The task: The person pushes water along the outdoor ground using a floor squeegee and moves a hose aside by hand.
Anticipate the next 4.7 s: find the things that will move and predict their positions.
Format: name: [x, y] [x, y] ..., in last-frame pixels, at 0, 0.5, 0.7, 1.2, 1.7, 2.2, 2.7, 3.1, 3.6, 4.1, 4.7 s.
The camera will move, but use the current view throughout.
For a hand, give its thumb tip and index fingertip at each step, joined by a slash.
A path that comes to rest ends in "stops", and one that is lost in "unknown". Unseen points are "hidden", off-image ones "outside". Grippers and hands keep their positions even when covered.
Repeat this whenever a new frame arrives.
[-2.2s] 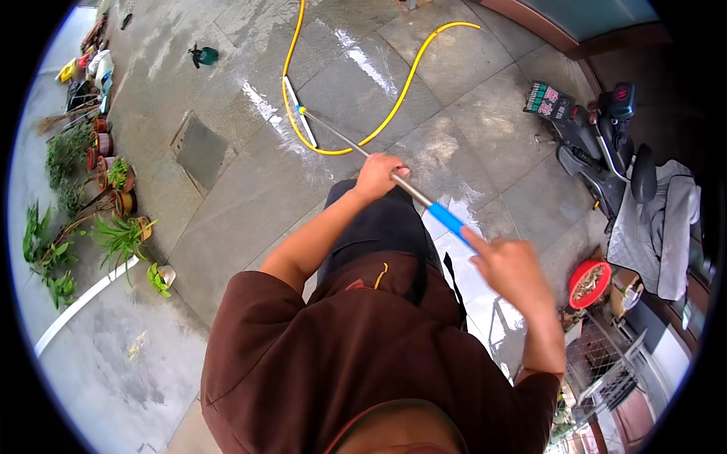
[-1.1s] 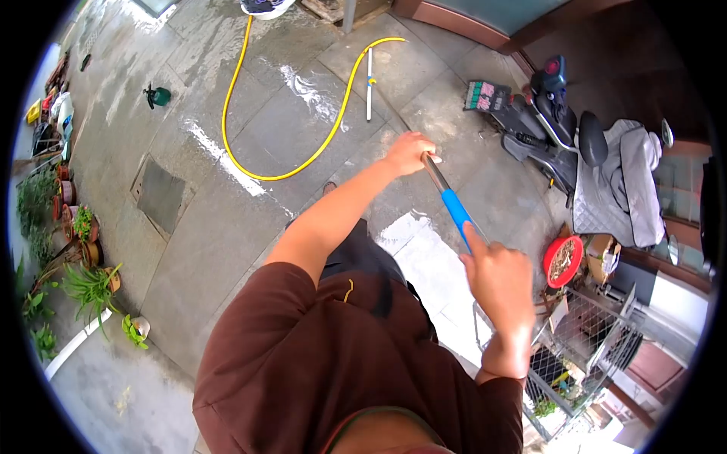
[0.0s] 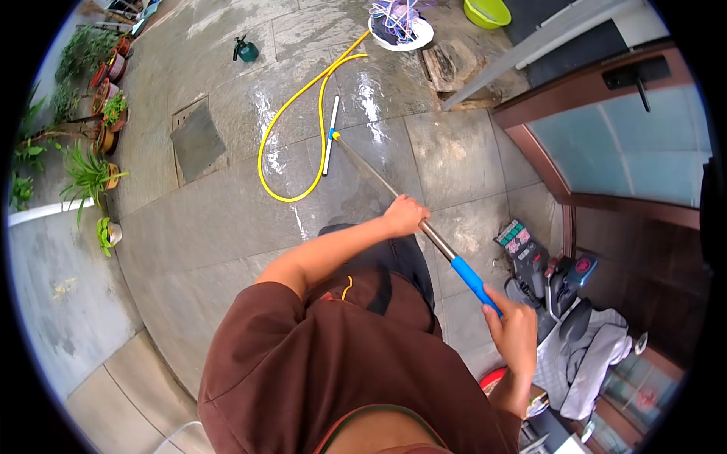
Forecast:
floor squeegee with blue grip: [394, 194] [405, 131] [404, 134] [339, 70] [360, 56] [418, 57] [386, 118] [383, 153] [309, 195] [263, 317] [325, 361]
yellow garden hose: [287, 200] [298, 142] [292, 128] [249, 19] [257, 68] stops
left hand: [422, 224]/[421, 220] [433, 165]/[431, 159] [436, 167]/[435, 163] [363, 95]/[363, 95] [395, 85]/[395, 85] [457, 88]/[459, 87] [415, 135]/[413, 131] [426, 158]/[423, 157] [348, 190]/[349, 184] [292, 288]/[284, 280] [336, 334]/[335, 334]
right hand: [487, 309]/[489, 290] [524, 200]/[517, 180] [530, 196]/[524, 181] [426, 99]/[424, 92] [464, 79]/[460, 74] [530, 86]/[526, 77] [504, 130]/[496, 116] [522, 155]/[515, 141] [413, 193]/[407, 177] [292, 287]/[275, 282] [281, 350]/[282, 349]

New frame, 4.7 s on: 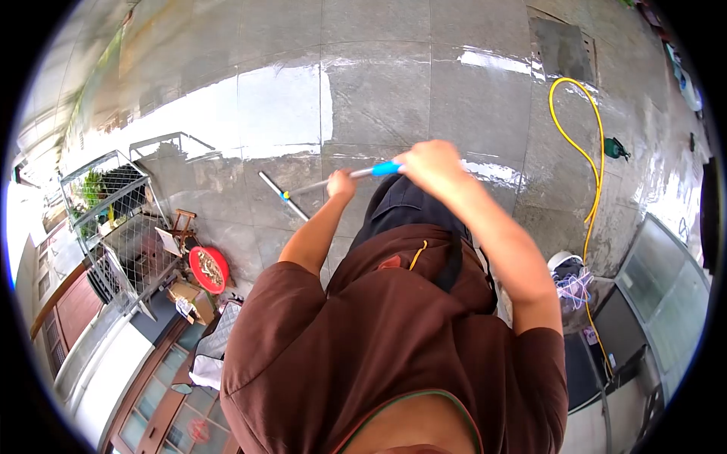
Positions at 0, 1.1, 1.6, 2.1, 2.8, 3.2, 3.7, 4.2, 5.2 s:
floor squeegee with blue grip: [337, 180] [585, 183] [620, 207] [622, 237] [622, 252] [640, 248] [636, 247] [650, 257] [660, 245]
yellow garden hose: [591, 159] [591, 159] [591, 159] [647, 204] [655, 216] [661, 223] [664, 222] [670, 235] [676, 219]
left hand: [354, 176]/[351, 172] [557, 214]/[563, 216] [587, 209]/[588, 213] [589, 236]/[587, 238] [597, 249]/[597, 250] [622, 242]/[622, 244] [618, 248]/[619, 250] [635, 254]/[638, 256] [644, 242]/[645, 245]
right hand: [404, 172]/[402, 167] [599, 319]/[605, 313] [613, 311]/[616, 306] [608, 304]/[606, 304] [625, 280]/[616, 282] [638, 254]/[632, 258] [636, 272]/[626, 274] [643, 266]/[638, 270] [658, 258]/[655, 262]

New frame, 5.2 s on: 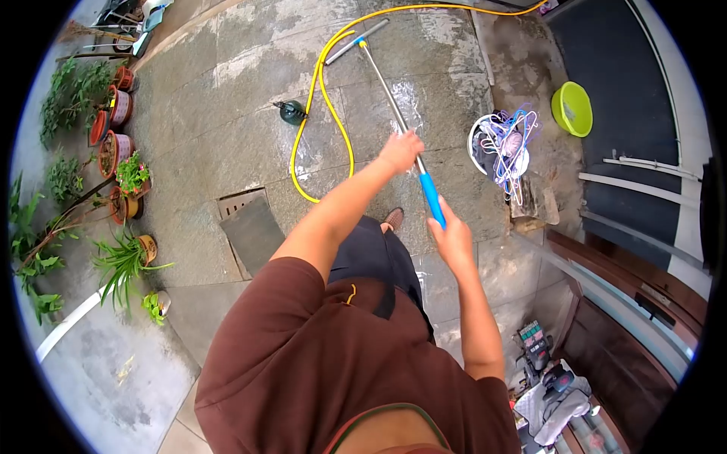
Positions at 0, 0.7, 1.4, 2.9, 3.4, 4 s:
floor squeegee with blue grip: [400, 119] [362, 150] [419, 313] [450, 341] [380, 249] [277, 130]
yellow garden hose: [320, 62] [272, 97] [364, 82] stops
left hand: [413, 159]/[418, 150] [384, 188]/[392, 179] [444, 306]/[448, 304] [471, 313]/[474, 311] [390, 235]/[396, 225] [290, 133]/[290, 127]
right hand: [431, 221]/[441, 199] [390, 266]/[403, 244] [464, 425]/[471, 418] [477, 441]/[486, 439] [423, 360]/[430, 350] [323, 203]/[328, 180]

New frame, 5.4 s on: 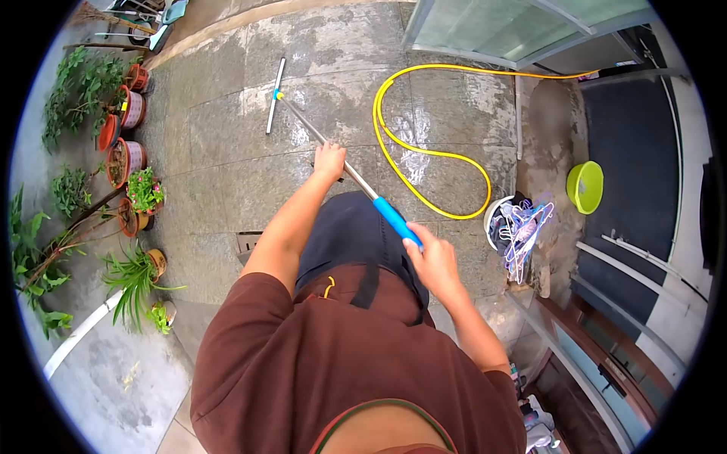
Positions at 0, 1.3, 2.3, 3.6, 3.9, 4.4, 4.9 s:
floor squeegee with blue grip: [332, 153] [205, 171] [239, 182] [356, 270] [371, 271] [432, 291] [438, 233]
yellow garden hose: [392, 136] [392, 136] [392, 136] [392, 136] [392, 136] [393, 221] [397, 129]
left hand: [343, 162]/[342, 156] [237, 173]/[234, 170] [266, 186]/[268, 183] [360, 250]/[358, 247] [375, 255]/[378, 254] [449, 286]/[453, 286] [467, 233]/[471, 229]
right hand: [407, 242]/[412, 227] [221, 220]/[230, 203] [272, 253]/[281, 230] [413, 361]/[421, 353] [415, 375]/[422, 367] [468, 419]/[478, 415] [457, 392]/[464, 381]

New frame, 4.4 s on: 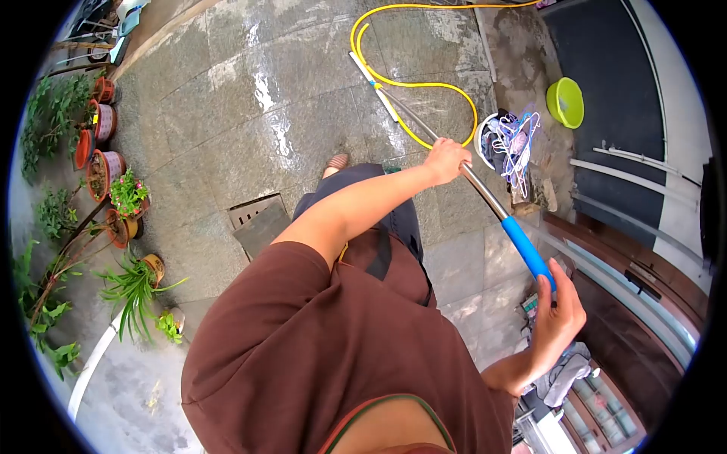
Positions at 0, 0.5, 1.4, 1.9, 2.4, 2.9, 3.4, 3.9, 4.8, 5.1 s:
floor squeegee with blue grip: [446, 150] [435, 69] [237, 101] [288, 79] [337, 39] [380, 52] [289, 47] [392, 71] [190, 165] [278, 95]
yellow garden hose: [386, 82] [365, 62] stops
left hand: [461, 167]/[465, 165] [463, 96]/[465, 92] [274, 113]/[272, 108] [338, 110]/[343, 99] [367, 69]/[367, 69] [405, 89]/[405, 83] [313, 72]/[314, 68] [454, 105]/[452, 99] [217, 158]/[218, 158] [326, 101]/[329, 98]
right hand: [548, 277]/[558, 263] [536, 154]/[536, 119] [294, 89]/[305, 71] [410, 113]/[410, 80] [419, 111]/[426, 92] [466, 148]/[471, 126] [378, 95]/[373, 73] [570, 124]/[567, 104] [225, 132]/[222, 121] [394, 57]/[402, 52]

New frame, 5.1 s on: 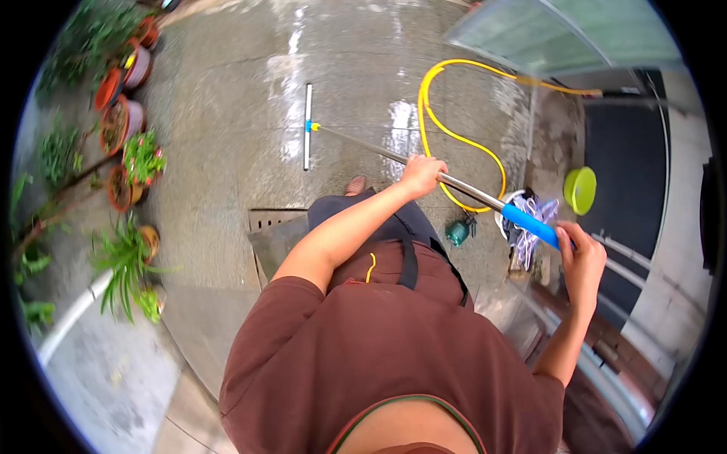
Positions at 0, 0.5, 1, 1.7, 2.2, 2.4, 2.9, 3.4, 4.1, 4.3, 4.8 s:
floor squeegee with blue grip: [418, 168] [574, 202] [589, 188] [554, 129] [570, 103] [560, 76] [487, 77] [504, 82] [318, 99] [296, 134] [282, 49]
yellow garden hose: [432, 117] [432, 117] [432, 117] [432, 117] [432, 117] [511, 36] [484, 59] [404, 117] stops
left hand: [439, 178]/[441, 175] [561, 220]/[566, 216] [567, 197]/[561, 187] [536, 148]/[522, 139] [575, 135]/[559, 130] [562, 106]/[544, 101] [480, 96]/[462, 100] [501, 87]/[486, 87] [334, 100]/[320, 111] [315, 132]/[306, 147] [316, 40]/[310, 53]
right hand: [561, 231]/[564, 228] [611, 307]/[622, 296] [621, 249]/[622, 240] [629, 196]/[634, 188] [664, 189]/[666, 178] [654, 139]/[656, 130] [602, 113]/[603, 97] [599, 158]/[601, 145] [443, 85]/[428, 73] [394, 77]/[384, 57] outside

